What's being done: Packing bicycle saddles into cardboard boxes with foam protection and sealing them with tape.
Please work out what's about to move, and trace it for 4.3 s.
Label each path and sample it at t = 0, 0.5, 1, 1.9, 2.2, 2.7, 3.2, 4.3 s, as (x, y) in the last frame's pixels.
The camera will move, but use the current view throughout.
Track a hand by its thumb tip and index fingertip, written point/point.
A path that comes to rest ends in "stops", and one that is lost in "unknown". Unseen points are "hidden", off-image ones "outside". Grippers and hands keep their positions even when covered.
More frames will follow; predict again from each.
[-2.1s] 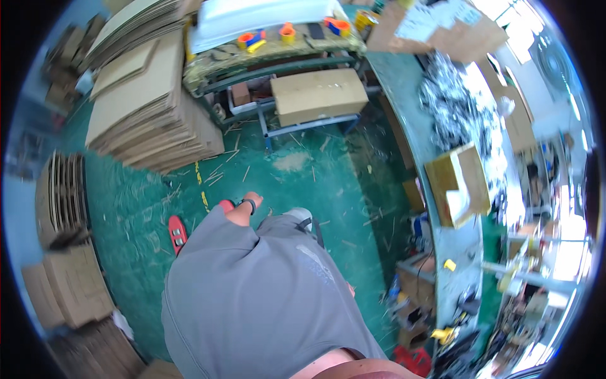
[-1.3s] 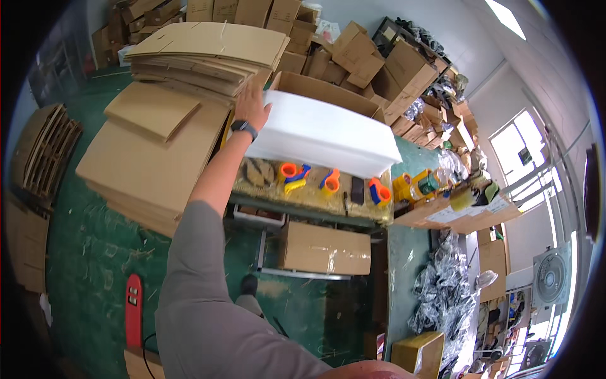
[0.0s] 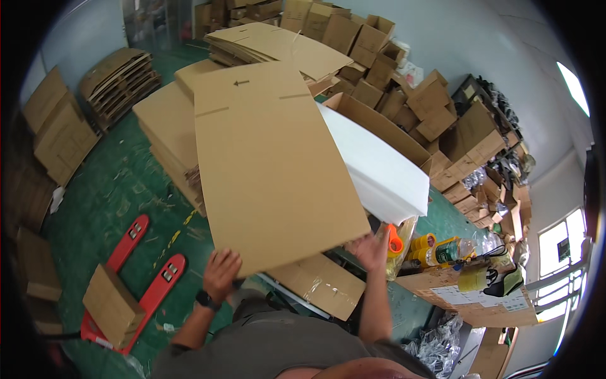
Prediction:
brown cardboard box: (270, 171) (272, 234) (309, 318) (339, 281) (330, 272) (335, 264) (348, 276) (321, 275)
orange and blue tape dispenser: (393, 244) (393, 244) (393, 244) (393, 244) (393, 244) (393, 244) (393, 244) (361, 239)
left hand: (234, 269)/(240, 260) (272, 316)/(271, 306) (222, 284)/(221, 277) (283, 268)/(283, 243) (308, 293)/(299, 266) (312, 277)/(316, 255) (316, 284)/(323, 275) (338, 286)/(343, 257)
right hand: (390, 228)/(361, 219) (364, 297)/(356, 283) (374, 348)/(368, 333) (407, 278)/(412, 281) (358, 294)/(379, 275) (352, 264)/(358, 258) (352, 280)/(354, 266) (356, 224)/(357, 229)

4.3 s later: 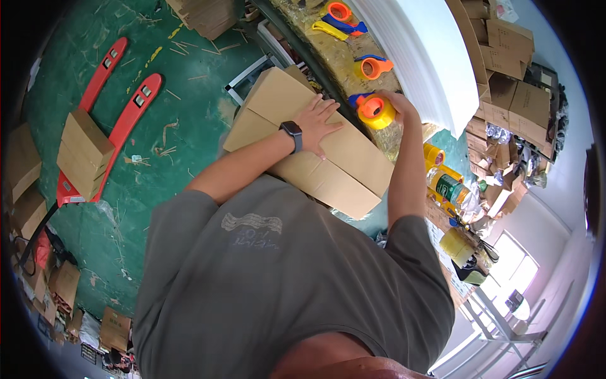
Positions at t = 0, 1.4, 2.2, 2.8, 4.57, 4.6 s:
brown cardboard box: (308, 147) (316, 141) (311, 141) (314, 142) (289, 122) (289, 121)
orange and blue tape dispenser: (373, 109) (327, 201) (296, 134) (325, 155) (360, 227) (360, 227)
left hand: (322, 158)/(344, 124) (309, 154)/(309, 146) (240, 89)/(247, 87) (271, 80)/(252, 89) (263, 85)/(237, 76) (259, 84)/(234, 80)
right hand: (377, 90)/(375, 95) (326, 223)/(342, 198) (295, 151)/(293, 131) (332, 176)/(332, 160) (373, 196)/(374, 196) (379, 189)/(378, 188)

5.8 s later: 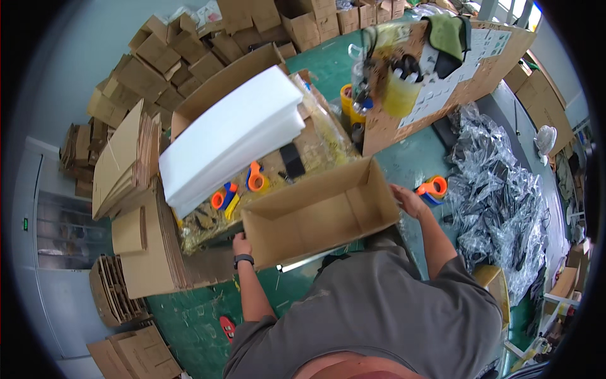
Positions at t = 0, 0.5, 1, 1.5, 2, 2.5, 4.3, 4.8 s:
clear water bottle with green label: (361, 81) (341, 73) (314, 65) (305, 206) (306, 227) (356, 244) hidden hidden
white bottle cap: (343, 52) (322, 51) (300, 50) (300, 99) (301, 238) hidden hidden hidden
left hand: (250, 233)/(247, 231) (337, 100)/(332, 82) (333, 80)/(298, 67) (332, 219)/(288, 187) (328, 247)/(295, 199) (387, 266)/(337, 207) unknown
right hand: (398, 187)/(389, 185) (421, 197)/(418, 195) (428, 188)/(428, 181) (288, 188)/(320, 168) (310, 234)/(312, 203) outside (402, 13)/(408, 5) (402, 13)/(411, 4)

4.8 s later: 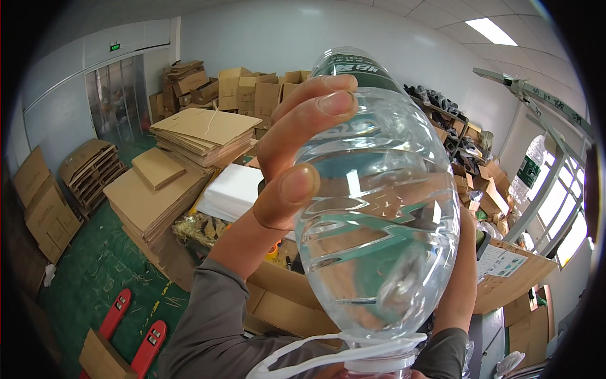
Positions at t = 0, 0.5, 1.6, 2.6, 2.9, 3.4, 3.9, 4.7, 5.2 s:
clear water bottle with green label: (376, 204) (373, 197) (374, 187) (376, 187) (376, 188) (377, 187) (371, 191) (335, 219) (291, 244)
left hand: (307, 175)/(339, 103) (277, 169)/(316, 84) (283, 164)/(311, 79) (296, 184)/(331, 94) (299, 173)/(343, 77) (300, 169)/(352, 77) (270, 173)/(325, 87) (250, 180)/(292, 131) (271, 213)/(263, 169)
right hand: (447, 217)/(458, 214) (447, 217)/(458, 214) (447, 218)/(459, 215) (448, 218)/(460, 215) (448, 218)/(460, 216) (447, 218)/(458, 215) (447, 218)/(458, 216) (476, 197)/(474, 200) (394, 219)/(417, 185)

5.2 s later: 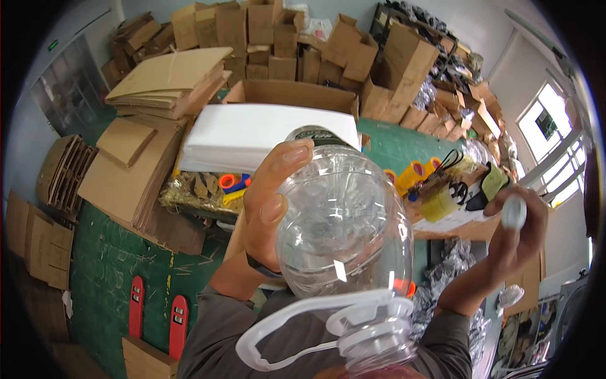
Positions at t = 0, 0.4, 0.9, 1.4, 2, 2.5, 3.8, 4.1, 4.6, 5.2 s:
clear water bottle with green label: (343, 227) (287, 229) (274, 231) (339, 202) (411, 168) (411, 175) (401, 178) stops
white bottle cap: (514, 212) (300, 220) (296, 217) (369, 196) (420, 157) (428, 162) hidden hidden hidden hidden
white foam sheet: (256, 126) (256, 126) (256, 126) (256, 126) (256, 126) (256, 126) (318, 133) (306, 133) (301, 227) (304, 247)
left hand: (343, 225)/(322, 153) (304, 258)/(288, 206) (279, 256)/(281, 210) (345, 223)/(340, 181) (417, 184)/(410, 154) (412, 188)/(409, 158) (305, 148)/(304, 138) (298, 136)/(295, 134) (325, 269)/(323, 268) (266, 259)/(257, 234)
right hand: (508, 228)/(526, 179) (314, 241)/(299, 213) (291, 230)/(304, 218) (353, 198)/(376, 195) (421, 251)/(425, 244) (378, 300)/(381, 299) (378, 316)/(375, 317) (333, 352)/(333, 353) (371, 289)/(377, 286) (336, 269)/(350, 251)

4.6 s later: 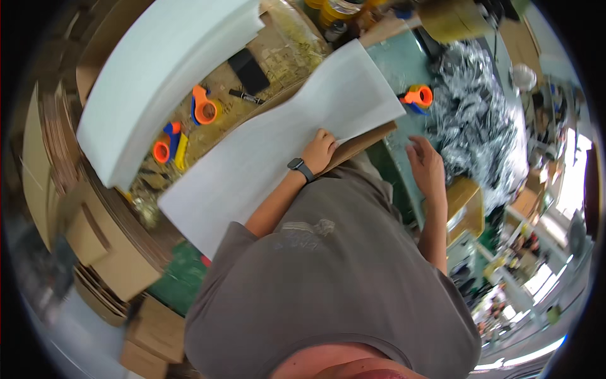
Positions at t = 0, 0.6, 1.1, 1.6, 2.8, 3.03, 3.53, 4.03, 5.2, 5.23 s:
white foam sheet: (279, 147) (302, 138) (296, 131) (334, 137) stops
black saddle in plastic bag: hidden hidden hidden (456, 140) (445, 163) (450, 152) (425, 146) (442, 114) (465, 74) (463, 73)
black saddle in plastic bag: hidden hidden hidden hidden (497, 188) (498, 178) (502, 189) (473, 179) (459, 156) (458, 154)
left hand: (336, 144)/(333, 142) (270, 166)/(240, 152) (264, 155)/(238, 147) (294, 146)/(281, 130) (439, 178)/(437, 170) (447, 174)/(445, 159) (421, 176)/(424, 155) (446, 164)/(461, 139) (460, 131)/(466, 108) (458, 132)/(464, 106)
right hand: (404, 152)/(408, 142) (342, 119)/(343, 90) (335, 113)/(341, 97) (439, 134)/(434, 134) (495, 188)/(502, 195) (496, 177)/(501, 188) (502, 197)/(499, 193) (464, 207)/(465, 177) (459, 179)/(460, 164) (457, 178)/(458, 164)

